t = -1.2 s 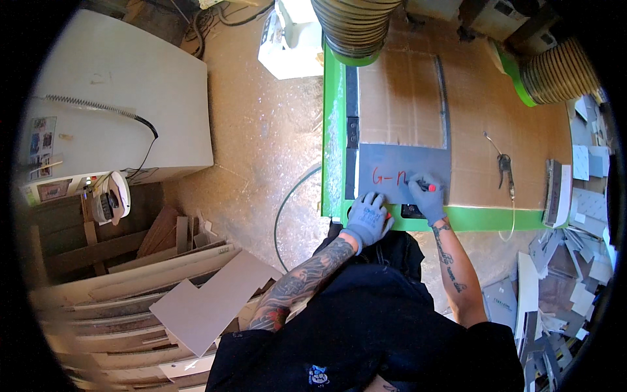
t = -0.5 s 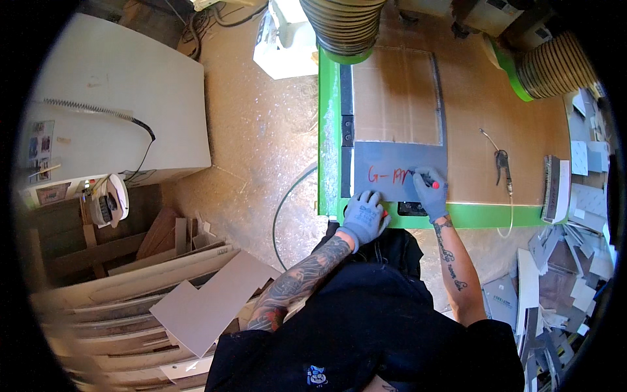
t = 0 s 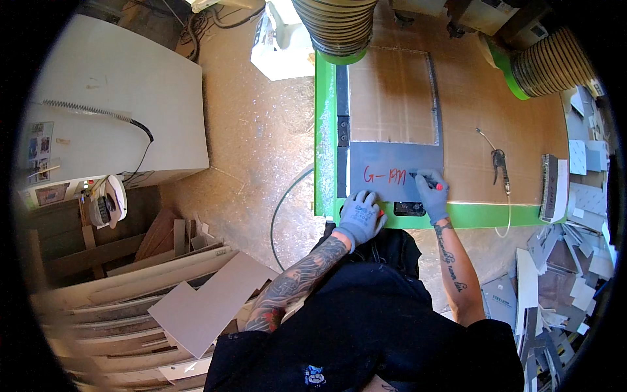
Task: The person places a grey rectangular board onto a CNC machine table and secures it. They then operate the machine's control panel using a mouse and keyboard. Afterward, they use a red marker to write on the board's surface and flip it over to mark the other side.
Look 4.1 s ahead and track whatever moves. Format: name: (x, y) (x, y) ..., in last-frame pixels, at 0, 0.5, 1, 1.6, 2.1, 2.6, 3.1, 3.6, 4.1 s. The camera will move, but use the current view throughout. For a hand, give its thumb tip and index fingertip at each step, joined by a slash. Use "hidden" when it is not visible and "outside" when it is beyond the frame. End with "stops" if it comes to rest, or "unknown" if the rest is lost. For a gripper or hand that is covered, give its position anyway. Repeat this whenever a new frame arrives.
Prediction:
red marker pen: (431, 182) (429, 183) (430, 183) (438, 182) (442, 182) (444, 186) (439, 203) (436, 211) (477, 211)
red marker cap: (381, 214) (382, 213) (381, 213) (380, 213) (380, 212) (380, 212) (385, 209) (411, 217) hidden
left hand: (384, 217)/(375, 212) (384, 217)/(375, 212) (384, 217)/(374, 212) (383, 217)/(374, 212) (384, 216)/(375, 210) (384, 215)/(374, 210) (390, 215)/(381, 207) (416, 227)/(409, 218) (455, 224)/(448, 230)
right hand: (418, 177)/(417, 174) (416, 180)/(416, 177) (418, 180)/(418, 177) (426, 176)/(425, 174) (432, 176)/(432, 174) (434, 181)/(435, 179) (432, 194)/(427, 197) (434, 201)/(427, 210) (467, 201)/(462, 207)

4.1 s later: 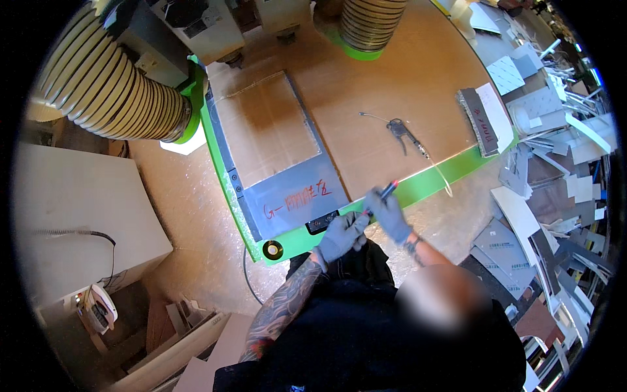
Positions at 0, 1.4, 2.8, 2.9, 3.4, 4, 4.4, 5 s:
red marker pen: (382, 196) (448, 127) stops
grey rectangular board: (293, 197) (293, 197) (274, 208) stops
left hand: (364, 220)/(364, 227) (269, 216)/(260, 219) (159, 314)/(163, 315) (153, 316)/(156, 314) (143, 298)/(147, 296) (134, 300)/(137, 296) (133, 302)/(137, 299) (131, 308)/(134, 304)
right hand: (372, 190)/(371, 198) (330, 195)/(341, 175) (136, 291)/(136, 283) (119, 291)/(116, 283) (106, 313)/(97, 305) stops

